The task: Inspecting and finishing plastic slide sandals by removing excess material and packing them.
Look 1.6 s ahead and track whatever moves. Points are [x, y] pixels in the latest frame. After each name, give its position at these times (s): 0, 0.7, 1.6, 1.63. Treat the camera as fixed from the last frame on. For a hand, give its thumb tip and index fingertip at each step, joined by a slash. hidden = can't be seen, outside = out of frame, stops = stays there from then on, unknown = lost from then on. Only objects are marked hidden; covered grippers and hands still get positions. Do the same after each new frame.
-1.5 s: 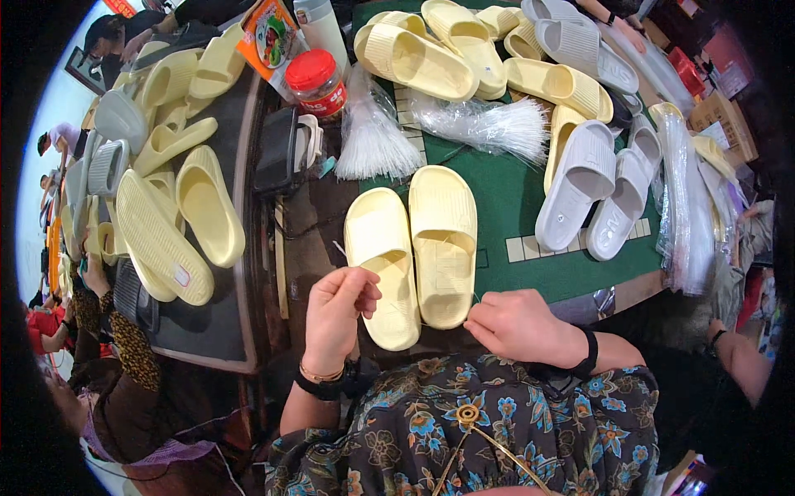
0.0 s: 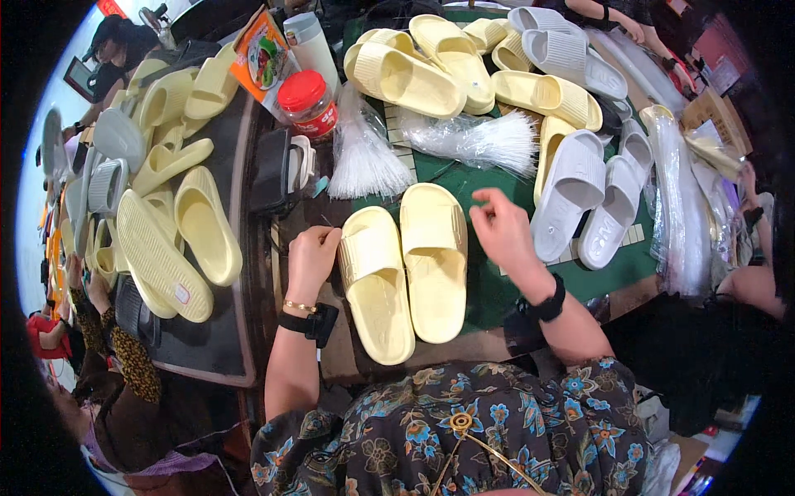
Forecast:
thin clear plastic tie: hidden [437, 178] [424, 195] [419, 194]
left hand: [338, 231]/[332, 233] [344, 222]/[340, 225] [350, 213]/[348, 211] [355, 214]/[352, 210]
right hand: [473, 213]/[476, 200] [456, 179]/[457, 174] [441, 183]/[442, 182] [436, 184]/[438, 183]

